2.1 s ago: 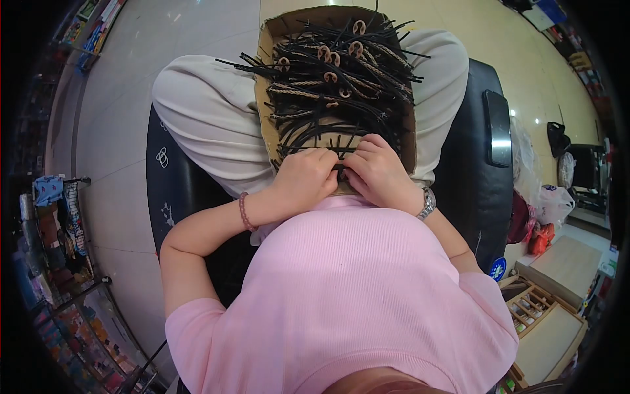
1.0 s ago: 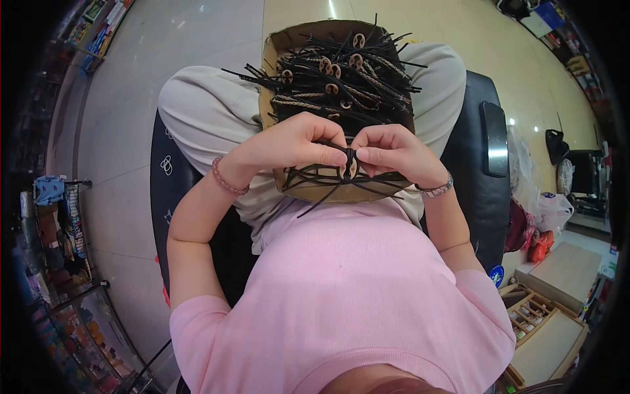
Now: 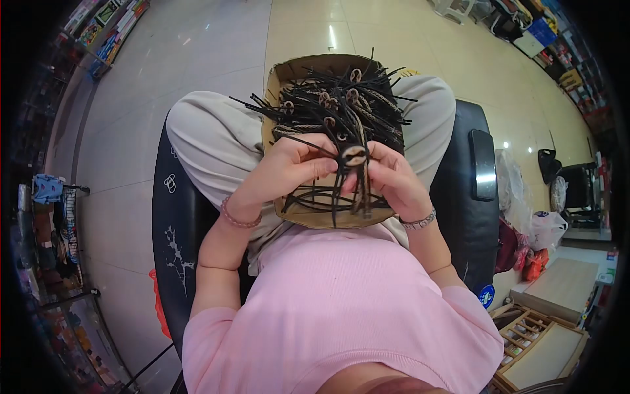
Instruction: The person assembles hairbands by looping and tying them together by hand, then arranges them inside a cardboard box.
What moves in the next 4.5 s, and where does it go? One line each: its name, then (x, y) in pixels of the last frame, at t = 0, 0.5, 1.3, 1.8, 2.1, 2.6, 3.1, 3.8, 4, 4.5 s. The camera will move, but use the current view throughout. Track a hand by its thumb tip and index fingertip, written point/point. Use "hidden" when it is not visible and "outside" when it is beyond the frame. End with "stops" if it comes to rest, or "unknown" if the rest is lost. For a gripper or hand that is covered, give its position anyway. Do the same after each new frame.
black cord hairband with beige ring: (353, 158) (362, 152) (347, 124) (357, 135) (353, 138) (358, 134) (352, 149) (358, 138) (356, 138) (352, 141)
left hand: (331, 166)/(340, 166) (335, 153)/(337, 151) (339, 134)/(336, 128) (350, 146)/(347, 137) (345, 149)/(340, 141) (352, 142)/(349, 134) (343, 161)/(340, 152) (349, 154)/(343, 150) (352, 149)/(345, 145) (348, 153)/(344, 149)
right hand: (364, 168)/(352, 161) (362, 157)/(359, 154) (367, 146)/(358, 144) (364, 140)/(359, 133) (358, 145)/(357, 137) (360, 146)/(365, 137) (353, 160)/(364, 156) (364, 139)/(369, 133) (362, 145)/(366, 135) (354, 147)/(356, 138)

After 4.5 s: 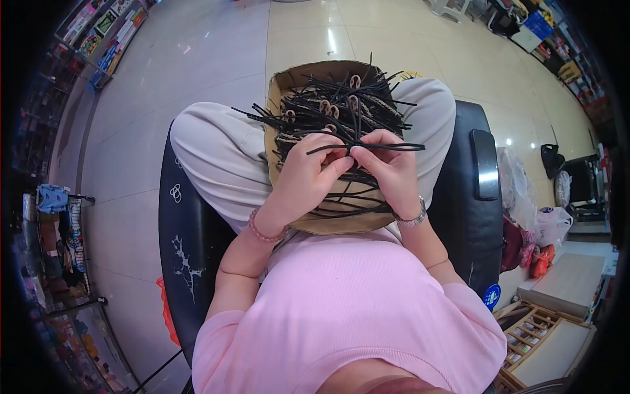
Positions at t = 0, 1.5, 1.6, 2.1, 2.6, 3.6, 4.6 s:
black cord hairband with beige ring: (352, 148) (348, 153) (350, 153) (343, 165) (327, 181) (330, 171) (352, 140)
left hand: (349, 160)/(345, 156) (336, 142)/(336, 140) (338, 141)/(338, 139) (340, 136)/(347, 139) (326, 128)/(333, 134) (317, 113)/(334, 112) (345, 150)/(340, 151)
right hand: (355, 154)/(357, 146) (355, 149)/(352, 152) (357, 150)/(354, 150) (351, 169)/(348, 151) (336, 188)/(336, 178) (335, 175)/(330, 168) (358, 158)/(358, 152)

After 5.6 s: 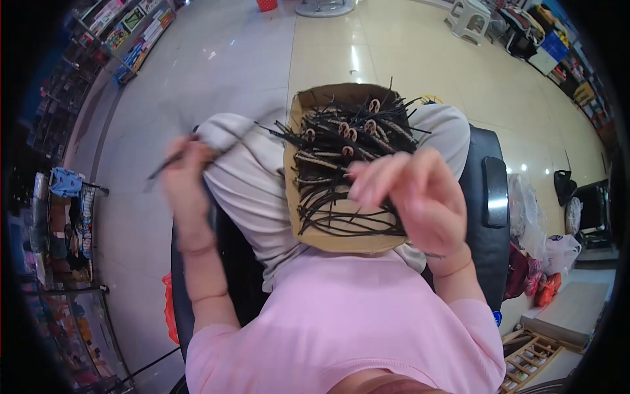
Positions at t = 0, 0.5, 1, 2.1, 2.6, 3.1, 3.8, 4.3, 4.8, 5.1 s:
black cord hairband with beige ring: (202, 150) (165, 201) hidden hidden hidden hidden hidden hidden hidden hidden
cardboard box of hairbands: (348, 168) (348, 168) (348, 168) (348, 168) (348, 168) (348, 168) (354, 173) (358, 179) stops
left hand: (200, 148)/(199, 136) (134, 190)/(139, 192) (159, 155)/(163, 150) (226, 193)/(235, 212) (226, 161)/(248, 181) (287, 187)/(304, 180) (296, 200)/(301, 198) (305, 207)/(292, 215) (314, 210)/(297, 218) (316, 213)/(301, 221)
right hand: (404, 182)/(401, 183) outside outside (452, 258)/(450, 241) (453, 253)/(450, 242) (453, 254)/(451, 247) unknown

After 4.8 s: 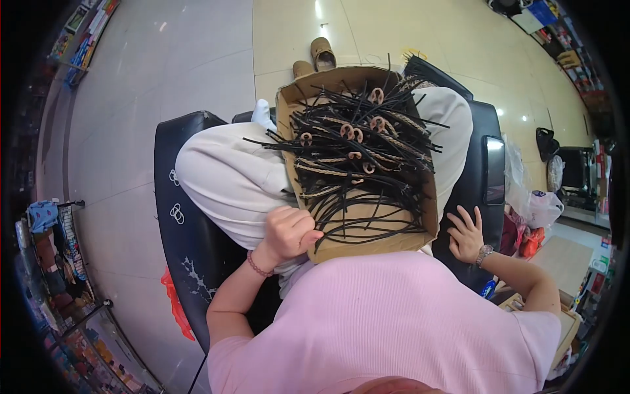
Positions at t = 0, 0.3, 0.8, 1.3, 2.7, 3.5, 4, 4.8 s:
left hand: (326, 229)/(305, 234) (325, 227)/(309, 237) (324, 227)/(310, 237) (294, 194)/(303, 222) (248, 181)/(294, 194) (381, 139)/(377, 133) (362, 202)/(360, 202) (372, 202)/(374, 200)
right hand: (454, 237)/(453, 232) (456, 233)/(454, 234) (349, 250)/(335, 251) (467, 163)/(459, 170) (448, 183)/(449, 202) (450, 215)/(440, 222) (449, 198)/(442, 202) (402, 192)/(397, 187)

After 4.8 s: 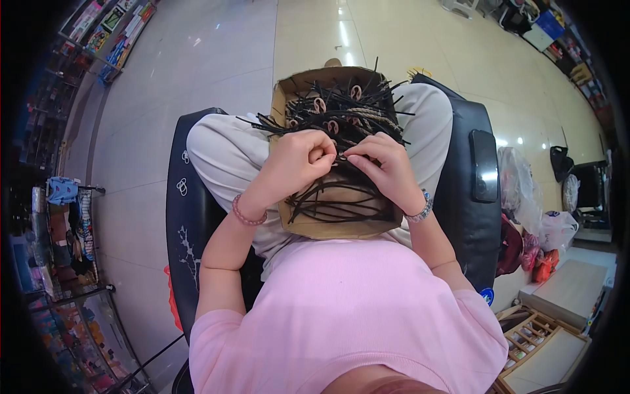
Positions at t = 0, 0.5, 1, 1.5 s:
short black elastic cord: (341, 156) (342, 125) (343, 120) (347, 119)
left hand: (326, 162)/(328, 160) (330, 132)/(332, 133) (338, 123)/(335, 122) (343, 120)/(339, 120)
right hand: (357, 156)/(352, 151) (357, 132)/(356, 129) (353, 129)/(353, 123) (354, 124)/(352, 126)

